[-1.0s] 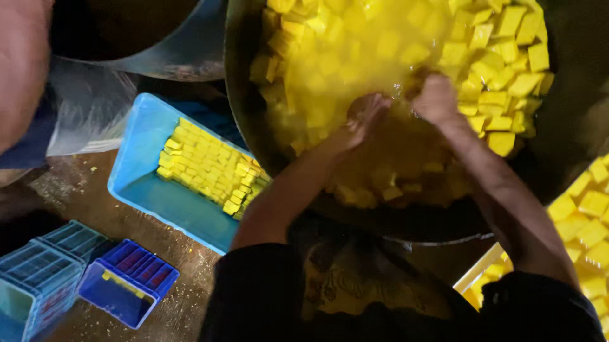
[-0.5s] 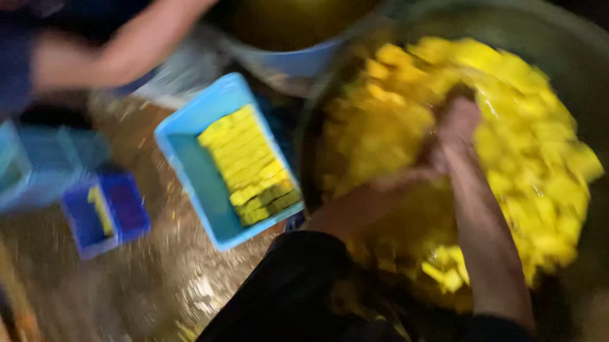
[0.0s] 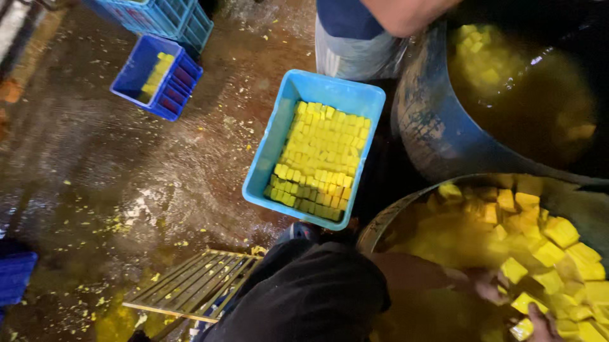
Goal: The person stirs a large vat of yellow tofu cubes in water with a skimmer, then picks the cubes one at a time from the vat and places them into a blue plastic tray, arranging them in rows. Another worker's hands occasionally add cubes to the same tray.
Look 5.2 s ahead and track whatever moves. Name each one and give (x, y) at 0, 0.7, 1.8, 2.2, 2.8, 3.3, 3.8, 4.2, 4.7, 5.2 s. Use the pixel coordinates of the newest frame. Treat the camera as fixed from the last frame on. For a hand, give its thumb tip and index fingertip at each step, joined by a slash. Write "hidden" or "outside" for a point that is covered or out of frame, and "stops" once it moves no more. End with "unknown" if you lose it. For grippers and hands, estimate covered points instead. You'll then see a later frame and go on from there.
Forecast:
handful of yellow tofu cubes: hidden (507, 294) (460, 167) (395, 172) (342, 172) (334, 210) hidden hidden hidden hidden
handful of yellow tofu cubes: hidden (540, 302) (464, 250) (435, 231) (346, 178) (334, 204) (299, 165) (293, 184) hidden hidden
left hand: (489, 288)/(494, 287) (528, 269)/(537, 273) (465, 151)/(476, 143) (397, 161)/(410, 155) (341, 153)/(357, 151) (329, 181)/(349, 197) (304, 196)/(298, 190) (297, 211)/(297, 192) (354, 175)/(361, 156) (424, 282)/(434, 280)
right hand: (520, 296)/(532, 286) (518, 291)/(534, 289) (471, 241)/(488, 237) (430, 229)/(445, 217) (343, 177)/(350, 170) (316, 203)/(329, 188) (289, 157)/(293, 164) (276, 171)/(292, 168) (324, 220)/(342, 212) (399, 314)/(412, 309)

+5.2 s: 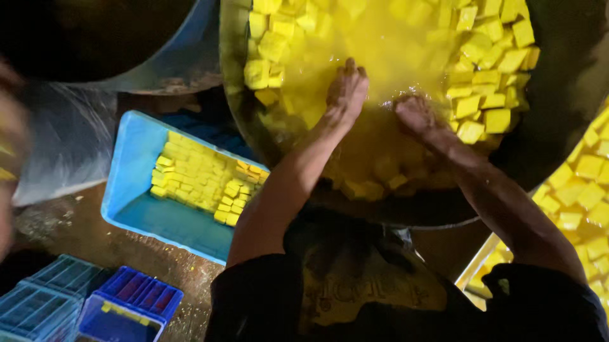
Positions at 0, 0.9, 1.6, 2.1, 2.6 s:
handful of yellow tofu cubes: hidden (337, 26) (378, 44) (319, 23) (270, 66)
left hand: (357, 80)/(357, 68) (348, 16)/(334, 4) (355, 17)/(367, 3) (296, 9)/outside (240, 61)/(242, 50)
right hand: (386, 115)/(383, 100) outside (384, 33)/(383, 11) (374, 97)/(375, 89) (318, 120)/(310, 106)

